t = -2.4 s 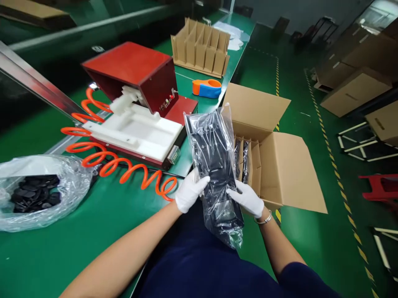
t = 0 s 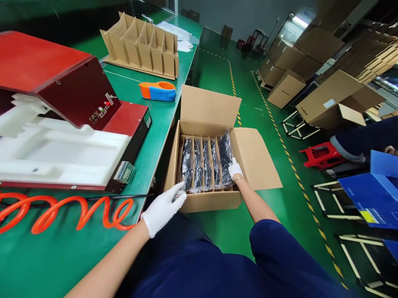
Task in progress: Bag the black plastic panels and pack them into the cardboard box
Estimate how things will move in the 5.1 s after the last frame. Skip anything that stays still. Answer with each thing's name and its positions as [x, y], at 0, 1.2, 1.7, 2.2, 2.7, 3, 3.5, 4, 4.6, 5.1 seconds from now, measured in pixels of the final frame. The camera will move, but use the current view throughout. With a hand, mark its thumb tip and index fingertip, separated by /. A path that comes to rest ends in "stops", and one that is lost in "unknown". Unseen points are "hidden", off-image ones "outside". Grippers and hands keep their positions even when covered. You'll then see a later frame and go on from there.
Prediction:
bagged black plastic panel: [215, 163] [215, 164] [223, 159] [223, 156] [223, 161] [225, 156] [217, 161] [217, 164] [217, 165] [213, 169]
left hand: [185, 194]/[185, 183] [187, 200]/[189, 189] [186, 200]/[187, 189] [186, 200]/[186, 189] [185, 201]/[186, 190] [185, 200]/[186, 189] [185, 199]/[185, 185] [185, 199]/[185, 186] [188, 201]/[188, 188] [194, 209]/[197, 189]
right hand: [227, 163]/[230, 160] [213, 167]/[216, 165] [231, 164]/[231, 156] [229, 163]/[229, 156] [229, 165]/[227, 157] [229, 163]/[229, 155] [220, 173]/[221, 162] [219, 175]/[219, 163] [220, 174]/[221, 161] [217, 181]/[220, 167]

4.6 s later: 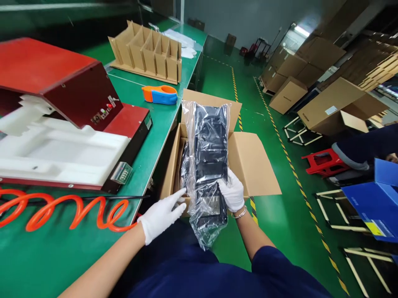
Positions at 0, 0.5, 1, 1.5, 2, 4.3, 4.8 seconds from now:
bagged black plastic panel: [208, 168] [207, 171] [194, 181] [194, 177] [195, 178] hidden [197, 161]
left hand: [184, 204]/[185, 190] [189, 212]/[194, 192] [195, 204]/[194, 191] [188, 201]/[185, 187] [188, 200]/[186, 187] [187, 208]/[189, 196] [185, 206]/[186, 192]
right hand: [217, 178]/[218, 164] [214, 184]/[217, 170] [231, 178]/[235, 156] [197, 170]/[203, 150] [191, 180]/[193, 150] unknown

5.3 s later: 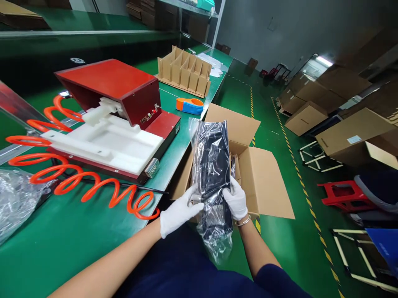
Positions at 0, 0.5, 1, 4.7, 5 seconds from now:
bagged black plastic panel: [212, 184] [204, 186] [205, 183] hidden [215, 169]
bagged black plastic panel: hidden hidden hidden [209, 189] [200, 188]
right hand: [223, 187]/[222, 173] [197, 192]/[199, 167] [207, 185]/[212, 164] [217, 188]/[215, 174] [216, 184]/[217, 166]

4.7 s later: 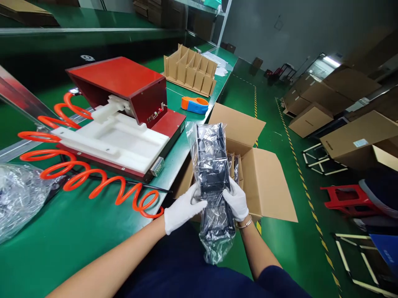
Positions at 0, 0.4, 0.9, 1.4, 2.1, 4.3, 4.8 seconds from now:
bagged black plastic panel: [213, 189] [204, 188] [202, 182] [201, 177] [195, 170] [213, 164] hidden
bagged black plastic panel: hidden hidden hidden hidden hidden [202, 169] [210, 174]
left hand: [207, 201]/[206, 183] [203, 196]/[203, 183] [200, 199]/[201, 184] [203, 198]/[200, 180] [202, 197]/[197, 176] [202, 211]/[203, 192] [199, 201]/[199, 185]
right hand: [221, 188]/[220, 174] [222, 185]/[223, 167] [196, 185]/[204, 159] [196, 207]/[198, 180] [208, 210]/[211, 192] [197, 180]/[201, 177] [214, 170]/[215, 164]

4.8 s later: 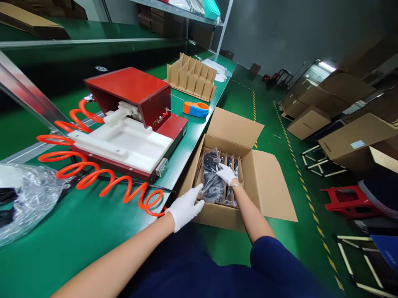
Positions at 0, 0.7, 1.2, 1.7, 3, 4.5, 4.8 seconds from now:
bagged black plastic panel: [211, 175] [204, 183] [205, 180] [201, 174] hidden [203, 172] [203, 172]
left hand: [201, 201]/[201, 185] [206, 196]/[203, 184] [205, 196]/[202, 183] [202, 193]/[199, 181] [202, 204]/[202, 195] [200, 215]/[203, 205] [197, 216]/[199, 205]
right hand: [214, 171]/[216, 166] [216, 185]/[214, 168] [210, 195]/[209, 176] [203, 218]/[199, 203] unknown

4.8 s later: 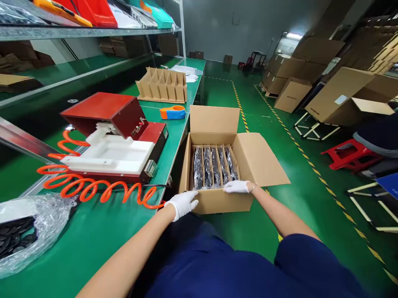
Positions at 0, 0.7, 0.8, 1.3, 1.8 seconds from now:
left hand: [196, 202]/[197, 194] [193, 201]/[194, 192] [193, 202]/[194, 193] [193, 203]/[195, 199] [197, 178]/[196, 176]

